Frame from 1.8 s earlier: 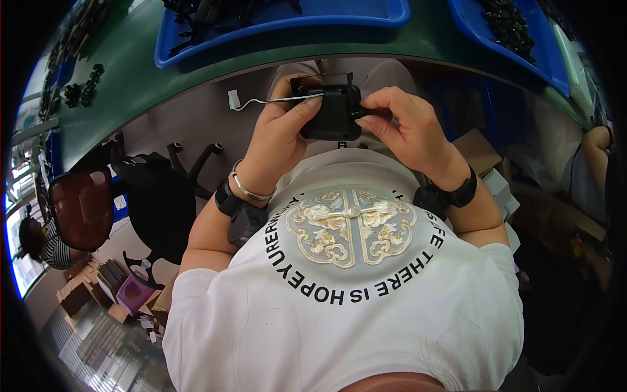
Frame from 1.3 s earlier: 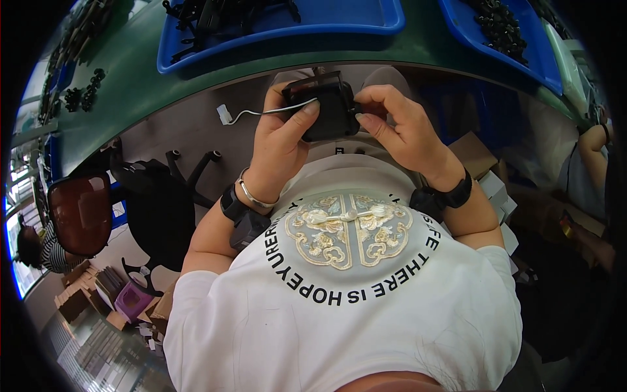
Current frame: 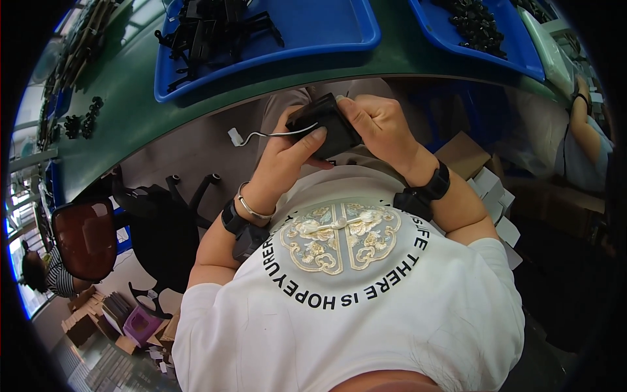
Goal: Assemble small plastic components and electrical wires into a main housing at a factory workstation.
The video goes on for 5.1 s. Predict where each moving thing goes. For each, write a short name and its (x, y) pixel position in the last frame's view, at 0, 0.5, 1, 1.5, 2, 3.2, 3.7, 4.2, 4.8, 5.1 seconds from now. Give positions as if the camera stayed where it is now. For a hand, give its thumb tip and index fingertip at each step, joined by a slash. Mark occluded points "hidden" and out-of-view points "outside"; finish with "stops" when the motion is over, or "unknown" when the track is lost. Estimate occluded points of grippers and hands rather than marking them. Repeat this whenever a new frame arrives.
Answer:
black housing with white wire, bracket and knobs: (325, 127) (299, 111) (286, 101) (282, 100) (287, 104) (297, 111) (302, 111) (298, 112) (303, 112) (305, 113)
left hand: (322, 131)/(318, 111) (301, 118)/(287, 99) (291, 109)/(273, 95) (286, 109)/(268, 98) (290, 110)/(273, 99) (298, 113)/(288, 105) (308, 114)/(298, 107) stops
right hand: (345, 100)/(354, 124) (342, 128)/(326, 92) (347, 139)/(321, 90) (342, 149)/(312, 90) unknown

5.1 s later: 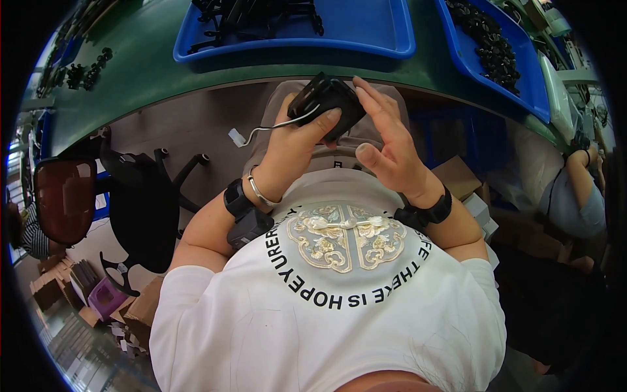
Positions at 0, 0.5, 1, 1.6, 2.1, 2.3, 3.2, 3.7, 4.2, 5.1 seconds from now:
black housing with white wire, bracket and knobs: (326, 108) (335, 118) (345, 118) (347, 115) (354, 115) (348, 116) (347, 118) (356, 116) (428, 23) outside
left hand: (329, 110)/(319, 98) (335, 118)/(325, 100) (328, 123)/(328, 88) (310, 99)/(324, 80) (317, 111)/(324, 81) (309, 99)/(326, 82) (309, 102)/(320, 80) (313, 97)/(327, 74) (345, 35)/outside (143, 71)/(140, 57)
right hand: (365, 151)/(359, 92) (376, 127)/(365, 88) (373, 133)/(365, 89) (375, 118)/(368, 88) (390, 108)/(371, 87) (381, 115)/(366, 91) (378, 120)/(362, 91) (388, 116)/(369, 85) (435, 54)/(415, 17) outside

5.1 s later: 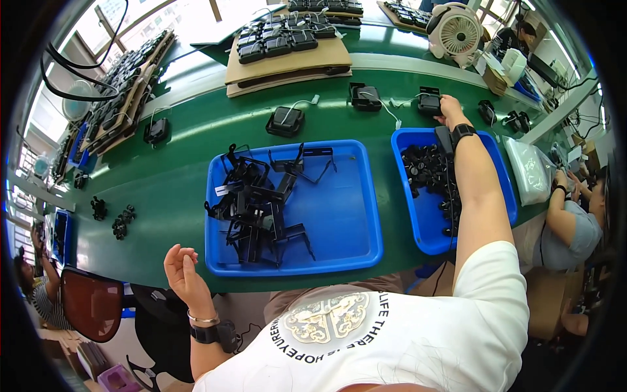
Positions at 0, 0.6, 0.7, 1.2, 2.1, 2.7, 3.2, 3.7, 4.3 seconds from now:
black housing with white wire: (303, 40) (303, 40) (301, 35) (323, 43) (300, 303) (305, 308) (299, 306) (290, 299) (301, 298)
black metal U-shaped bracket: (317, 162) (317, 162) (317, 162) (317, 162) (317, 162) (330, 172) (340, 181) (347, 254) (324, 308)
left hand: (186, 256)/(180, 243) (195, 253)/(185, 243) (197, 255)/(186, 244) (199, 252)/(187, 241) (305, 317)/(293, 266) (297, 304)/(302, 284) (293, 304)/(297, 284) (285, 297)/(287, 277) (295, 299)/(292, 276)
right hand: (445, 97)/(440, 95) (326, 34)/(340, 31) (302, 39)/(315, 35) (324, 47)/(344, 39) (310, 316)/(290, 280) (314, 161)/(311, 150) (349, 187)/(343, 178) (356, 273)/(353, 259) (333, 295)/(326, 289)

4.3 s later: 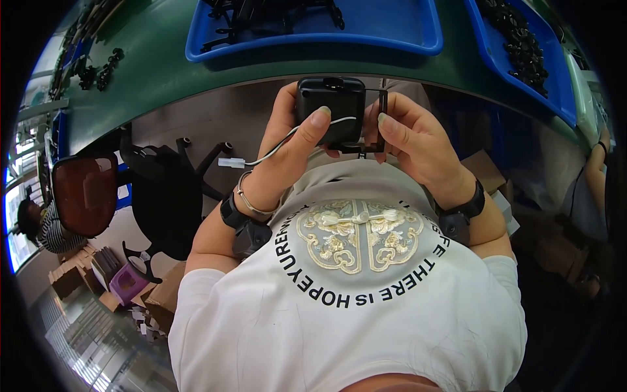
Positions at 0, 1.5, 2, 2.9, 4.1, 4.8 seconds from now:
black housing with white wire: (330, 111) (321, 96) (324, 111) (337, 112) stops
black metal U-shaped bracket: (364, 137) (341, 130) (341, 144) (349, 151) stops
black knob screw: hidden hidden hidden (396, 117) (385, 115) (382, 120)
left hand: (320, 108)/(318, 85) (304, 92)/(299, 67) (313, 110)/(308, 83) (331, 111)/(326, 87) (355, 127)/(332, 88) (345, 120)/(326, 86)
right hand: (382, 115)/(369, 111) (494, 39)/(495, 31) (479, 21)/(474, 8) (395, 132)/(400, 109) (384, 108)/(390, 110) (387, 124)/(386, 112)

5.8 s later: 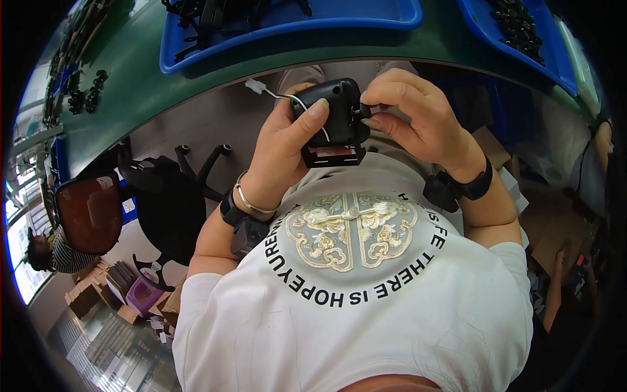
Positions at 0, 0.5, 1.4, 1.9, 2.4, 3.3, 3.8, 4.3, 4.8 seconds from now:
black housing with white wire: (328, 114) (320, 107) (326, 104) (327, 105) (336, 106) (306, 92) (304, 85) (294, 89) (294, 87)
black metal U-shaped bracket: (335, 155) (338, 147) (342, 143) (344, 144) (355, 143) (336, 119) (335, 108) (327, 108) (327, 104)
black knob screw: (363, 111) (365, 111) (366, 108) hidden hidden (334, 77) (332, 65) (321, 72) (320, 71)
left hand: (329, 106)/(320, 88) (330, 114)/(308, 81) (335, 109)/(314, 79) (339, 108)/(318, 81) (350, 126)/(323, 84) (314, 94)/(295, 76) (314, 93)/(290, 77) (304, 93)/(280, 78) (309, 97)/(282, 82)
right hand: (369, 113)/(371, 99) (365, 109)/(370, 110) (367, 113)/(374, 103) (382, 92)/(378, 102) (370, 56)/(358, 89) (359, 141)/(343, 75) (371, 134)/(348, 62) (353, 145)/(328, 75) (371, 134)/(346, 63)

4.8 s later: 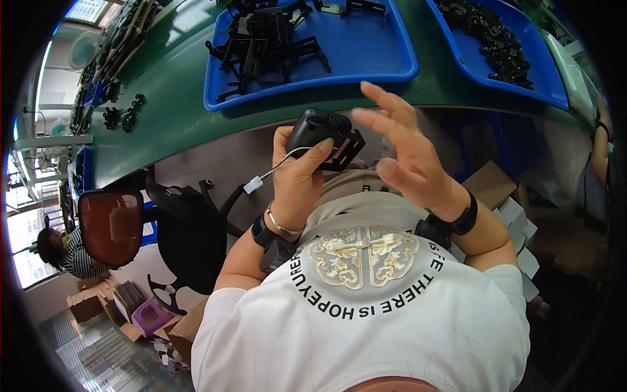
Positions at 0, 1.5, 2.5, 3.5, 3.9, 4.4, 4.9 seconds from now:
black housing with white wire: (317, 135) (315, 134) (334, 146) (357, 160) (341, 166) (342, 162) (345, 156)
black metal U-shaped bracket: (345, 151) (344, 166) (350, 180) (384, 175) (347, 161) (327, 140) (334, 130)
black knob screw: hidden hidden hidden hidden hidden (470, 80) (375, 157)
left hand: (330, 144)/(308, 131) (329, 144)/(304, 131) (344, 147)/(323, 126) (358, 181)/(350, 128) (334, 183)/(350, 146) (336, 173)/(350, 143) (345, 156)/(352, 138)
right hand: (378, 174)/(359, 116) (348, 194)/(342, 123) (362, 148)/(351, 123) (394, 118)/(388, 99) (460, 29)/(463, 23) (470, 89)/(467, 69) (380, 164)/(382, 147)

